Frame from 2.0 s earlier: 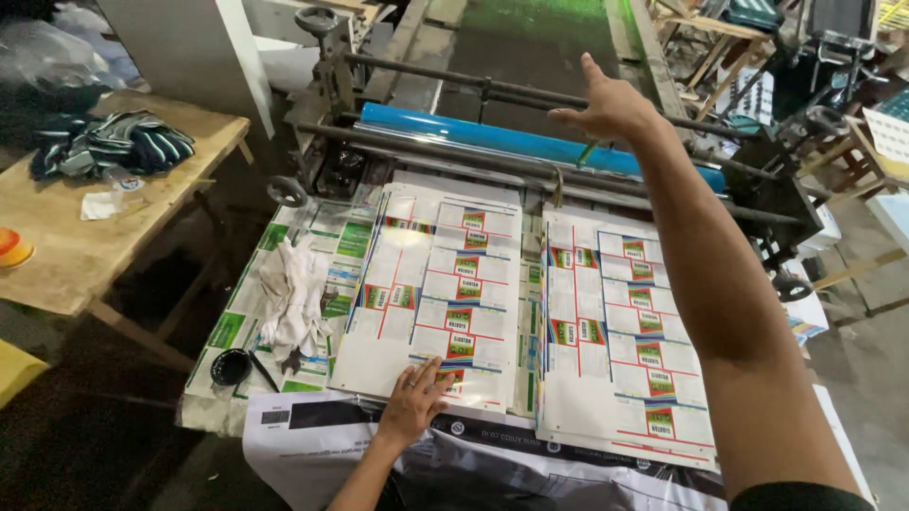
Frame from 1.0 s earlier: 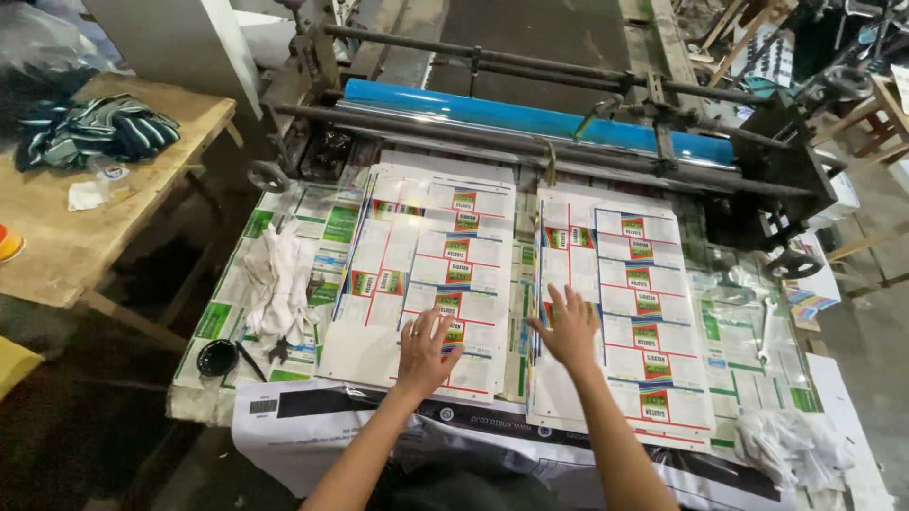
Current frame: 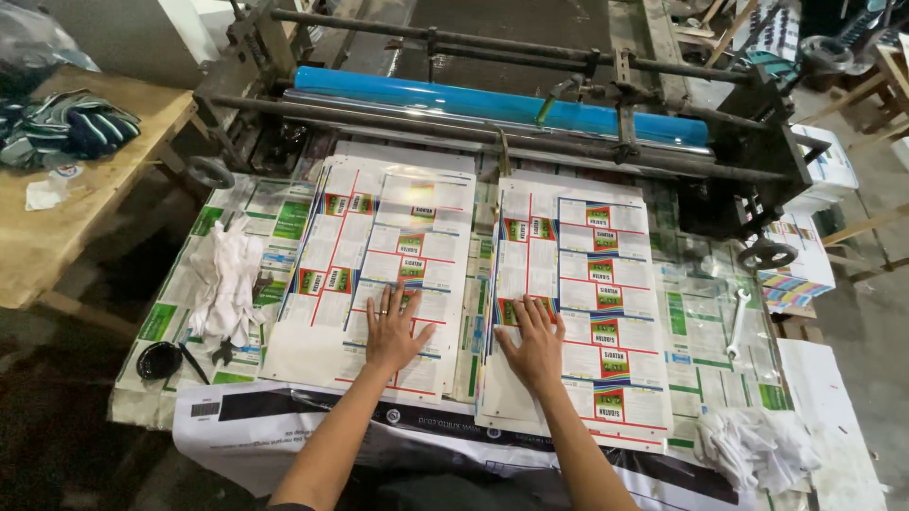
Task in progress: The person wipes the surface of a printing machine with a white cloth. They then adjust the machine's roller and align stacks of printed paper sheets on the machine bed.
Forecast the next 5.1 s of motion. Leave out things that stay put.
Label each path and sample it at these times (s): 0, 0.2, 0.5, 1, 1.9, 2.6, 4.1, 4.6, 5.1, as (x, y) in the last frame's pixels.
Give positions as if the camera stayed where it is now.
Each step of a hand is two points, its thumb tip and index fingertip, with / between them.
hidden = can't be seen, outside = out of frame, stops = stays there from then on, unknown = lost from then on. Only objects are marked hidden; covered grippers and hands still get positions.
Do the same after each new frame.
right hand: (497, 331)/(517, 299) (499, 329)/(517, 298) (500, 327)/(518, 298) (502, 325)/(520, 295) (501, 94)/(535, 9) (516, 133)/(541, 55) (532, 330)/(554, 303) stops

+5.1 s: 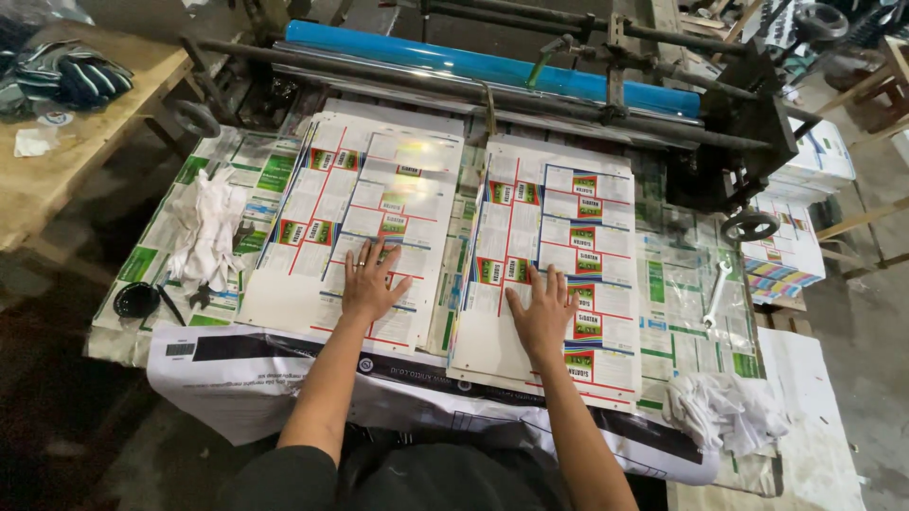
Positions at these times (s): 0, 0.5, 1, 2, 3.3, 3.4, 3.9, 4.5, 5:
left hand: (410, 281)/(397, 247) (410, 281)/(398, 247) (409, 280)/(399, 246) (410, 280)/(399, 246) (395, 300)/(388, 264) (383, 330)/(378, 290) (366, 365)/(366, 318) (341, 328)/(348, 316) (350, 334)/(366, 314)
right hand: (509, 292)/(534, 268) (510, 292)/(534, 268) (510, 291)/(534, 267) (511, 290)/(535, 266) (512, 323)/(533, 300) (506, 359)/(529, 325) (512, 393)/(512, 352) (542, 354)/(539, 336) (526, 378)/(522, 353)

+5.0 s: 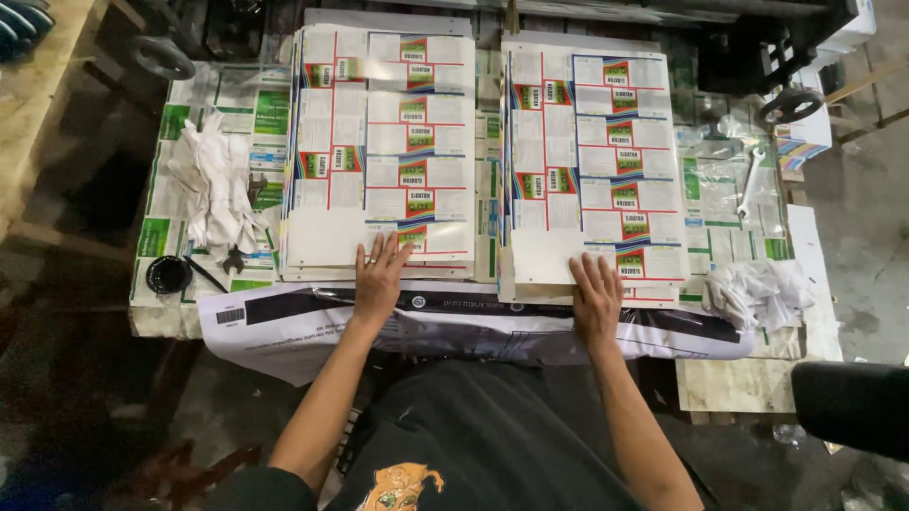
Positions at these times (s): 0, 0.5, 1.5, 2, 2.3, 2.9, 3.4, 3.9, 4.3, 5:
printed paper sheet: (384, 145) (388, 112) (389, 111) (386, 113) stops
left hand: (394, 264)/(408, 242) (399, 230)/(413, 208) stops

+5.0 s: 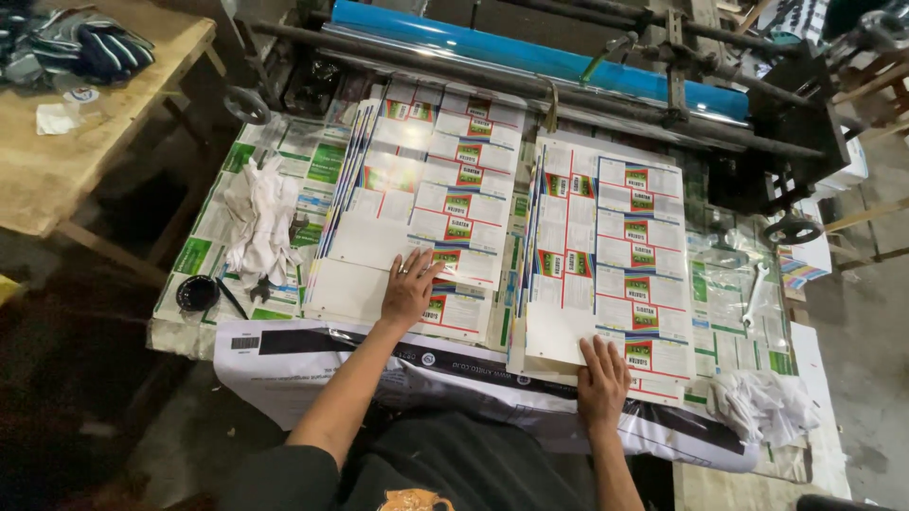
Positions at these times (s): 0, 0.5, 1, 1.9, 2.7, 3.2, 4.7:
printed paper sheet: (430, 180) (431, 183) (434, 182) (440, 179) (469, 143) (469, 143) hidden
printed paper sheet: (609, 253) (609, 256) (613, 259) (611, 256) (617, 242) (610, 211) (615, 155)
printed paper sheet: (369, 295) (369, 295) (369, 295) (369, 295) (369, 295) (369, 295) (431, 205)
printed paper sheet: hidden hidden hidden (587, 351) (587, 351) (587, 351) (632, 255)
left hand: (429, 283)/(441, 264) (430, 280)/(438, 252) (432, 277)/(452, 241) (439, 281)/(447, 255) (446, 289)/(447, 257) (444, 335)/(433, 289) (422, 314)/(437, 292)
right hand: (586, 369)/(585, 343) (586, 368)/(585, 342) (591, 371)/(589, 345) (588, 368)/(589, 345) (568, 366)/(583, 334) (566, 324)/(581, 291) (593, 372)/(588, 348)

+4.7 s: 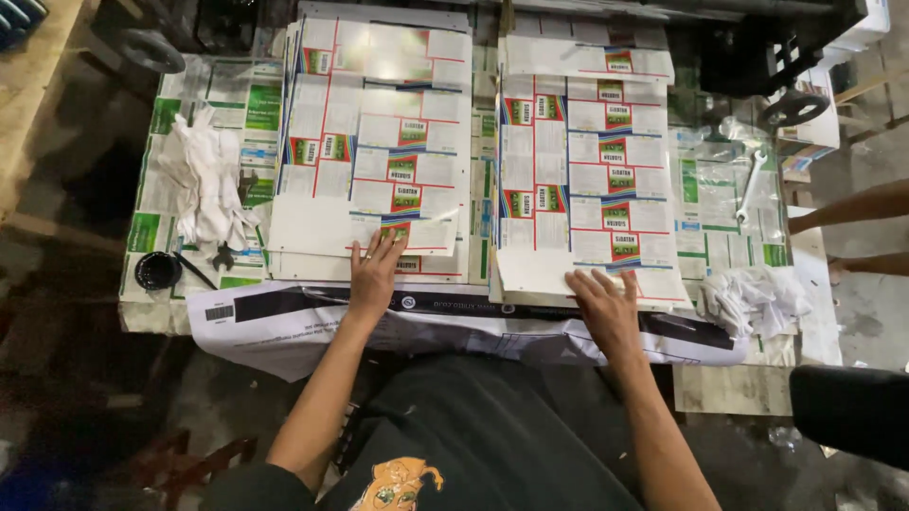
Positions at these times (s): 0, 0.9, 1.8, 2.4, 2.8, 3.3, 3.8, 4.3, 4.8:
printed paper sheet: (372, 139) (380, 101) (398, 44) (398, 44) hidden hidden hidden hidden hidden
printed paper sheet: (588, 185) (581, 184) (584, 180) (589, 136) (580, 120) (578, 77) (578, 77) hidden hidden
printed paper sheet: (334, 265) (334, 265) (334, 265) (334, 265) (334, 265) (378, 165) (380, 133) (381, 106) (386, 80)
printed paper sheet: hidden hidden hidden (573, 289) (573, 289) (573, 289) (573, 289) (572, 181) (593, 191)
left hand: (392, 259)/(403, 235) (410, 214)/(421, 191) (411, 250)/(404, 219) (406, 281)/(405, 248) (394, 277)/(401, 249) (391, 242)/(399, 213) (407, 246)/(412, 214) (408, 214)/(414, 184) (408, 172)/(407, 138)
right hand: (576, 297)/(569, 274) (576, 306)/(575, 281) (573, 300)/(568, 271) (576, 240)/(573, 215) (569, 217)/(568, 191) (556, 227)/(562, 193) (550, 312)/(545, 270) (589, 299)/(578, 273) (619, 273)/(613, 248)

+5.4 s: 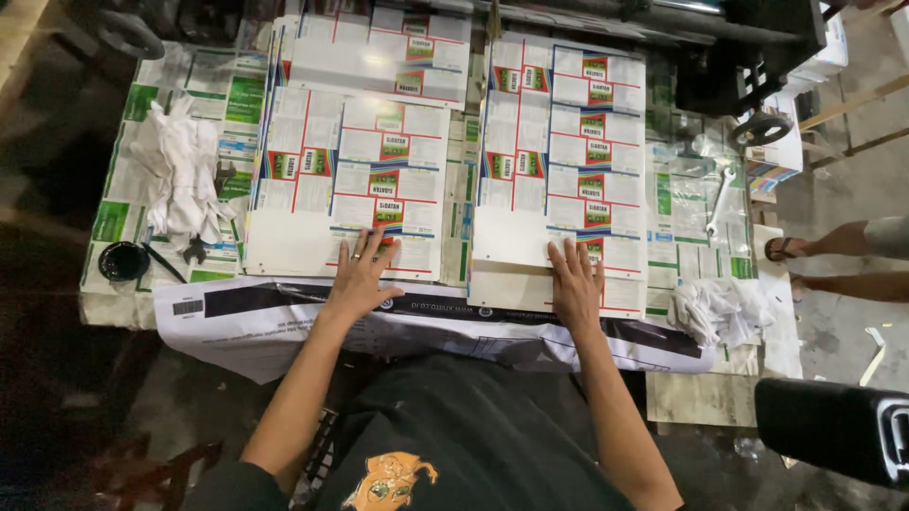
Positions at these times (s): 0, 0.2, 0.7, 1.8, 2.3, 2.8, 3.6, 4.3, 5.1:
printed paper sheet: (562, 159) (563, 141) (565, 129) (574, 57) (574, 57) hidden hidden hidden hidden
printed paper sheet: (352, 173) (352, 173) (352, 153) (347, 137) (355, 129) (351, 110) (370, 54) (370, 54) hidden
printed paper sheet: (533, 290) (533, 290) (533, 290) (533, 290) (533, 290) (561, 172) (558, 178) (562, 139) (569, 94)
printed paper sheet: hidden hidden hidden hidden (326, 255) (326, 255) (326, 255) (326, 255) (352, 147)
left hand: (401, 292)/(397, 241) (396, 287)/(396, 242) (385, 274)/(393, 253) (391, 265)/(404, 242) (395, 249)/(408, 228) (401, 224)/(410, 206) (407, 206)/(413, 178) (390, 285)/(394, 246) (386, 246)/(389, 234)
right hand: (555, 272)/(552, 244) (557, 254)/(555, 228) (561, 229)/(560, 203) (532, 335)/(539, 285) (553, 319)/(549, 287) (580, 283)/(579, 274) (558, 294)/(552, 271) (534, 261)/(548, 224) (529, 252)/(548, 208)

